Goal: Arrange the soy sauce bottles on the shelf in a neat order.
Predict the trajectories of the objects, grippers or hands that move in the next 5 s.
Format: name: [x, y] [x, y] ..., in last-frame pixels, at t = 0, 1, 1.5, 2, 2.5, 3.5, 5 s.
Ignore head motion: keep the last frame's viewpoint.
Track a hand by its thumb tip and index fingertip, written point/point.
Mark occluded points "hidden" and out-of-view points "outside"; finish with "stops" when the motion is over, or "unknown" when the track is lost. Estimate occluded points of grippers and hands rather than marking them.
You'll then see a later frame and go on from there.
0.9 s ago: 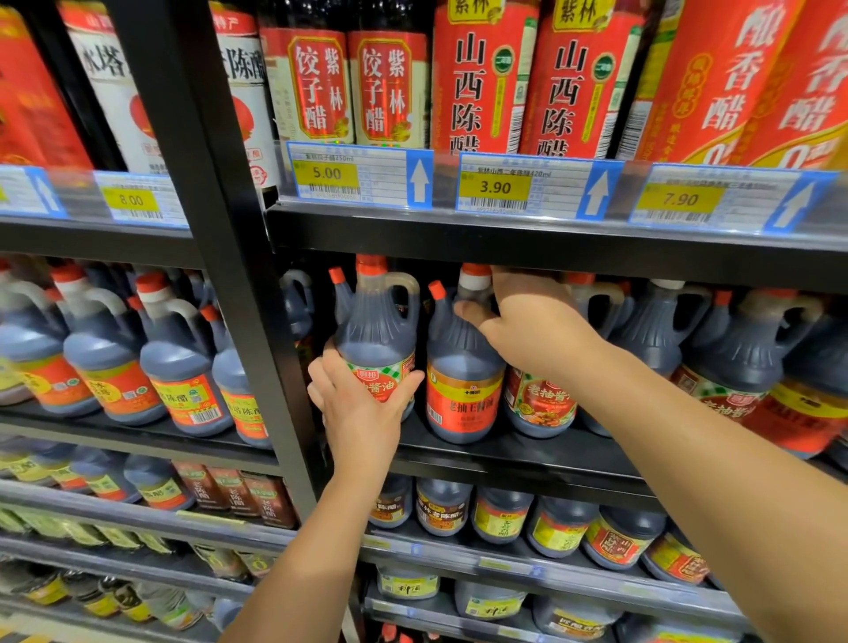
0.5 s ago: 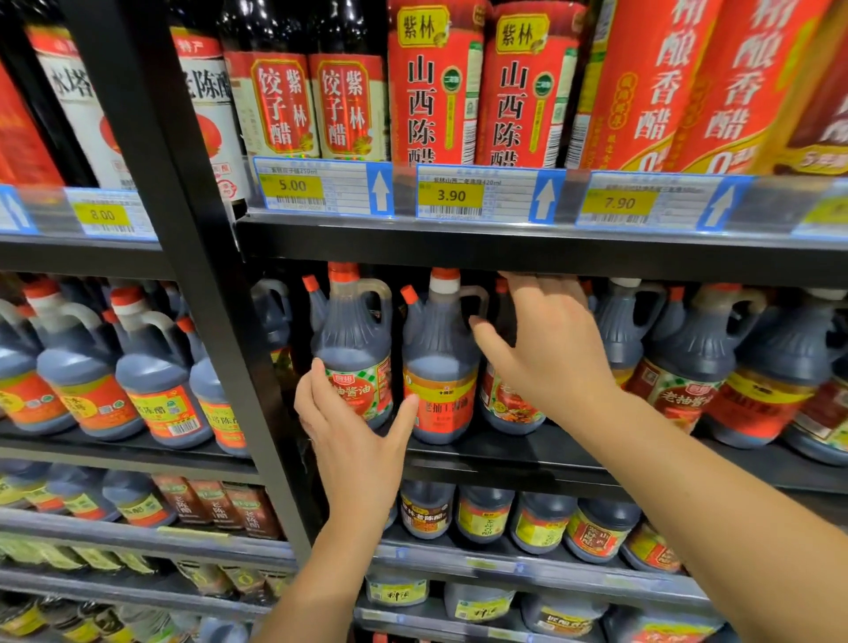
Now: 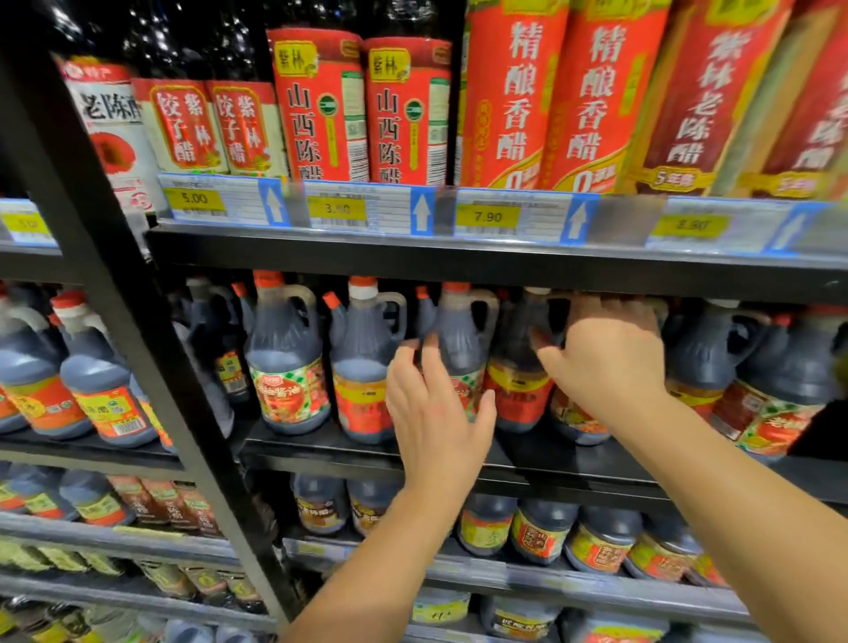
soy sauce jug with red-green label: [457, 358] [456, 360] [451, 366] [451, 369] [455, 370] [457, 377] [457, 377]
soy sauce jug with orange-yellow label: [521, 365] [526, 372] [527, 383] stops
soy sauce jug with red-green label: [587, 382] [587, 382] [587, 382] [587, 382] [587, 382] [608, 368] [626, 376]
soy sauce jug with orange-yellow label: [697, 371] [697, 371] [697, 371] [697, 371] [697, 371] [685, 381] [710, 400]
left hand: [486, 393]/[429, 346] [480, 387]/[426, 333] [482, 392]/[424, 348] [475, 394]/[419, 339] [493, 395]/[427, 345] [657, 397]/[603, 322] [650, 396]/[602, 330]
right hand: [541, 330]/[578, 337] [526, 296]/[549, 302] [525, 303]/[550, 314] [532, 305]/[553, 323] [563, 322]/[602, 345] [693, 340]/[728, 319] [712, 337]/[714, 320]

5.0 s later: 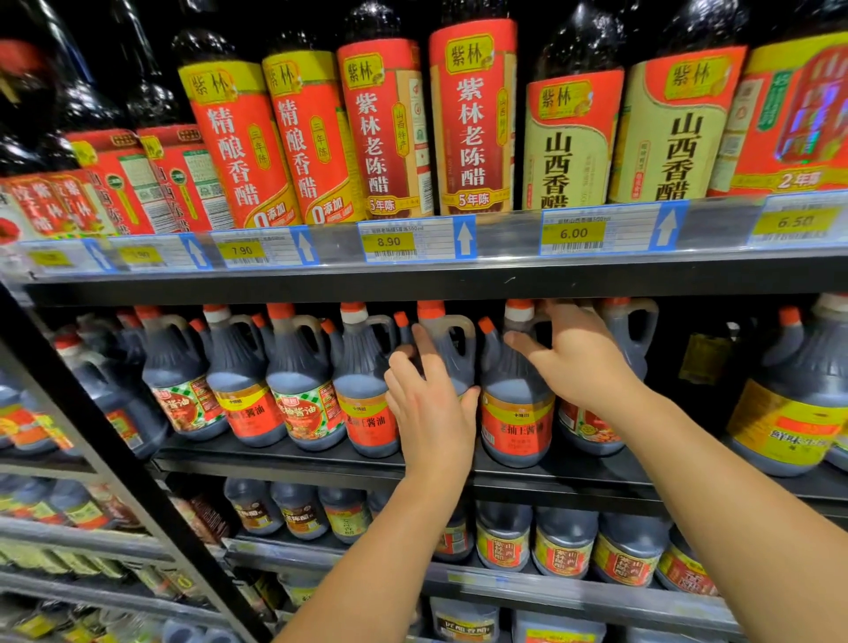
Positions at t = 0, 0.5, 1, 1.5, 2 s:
left hand: [470, 391]/[415, 333] [517, 409]/[488, 353] [530, 426]/[527, 369] [527, 433]/[527, 369] [527, 438]/[530, 370]
right hand: [508, 333]/[524, 317] [569, 347]/[610, 354] [573, 398]/[658, 337] [568, 407]/[636, 350] [565, 412]/[638, 357]

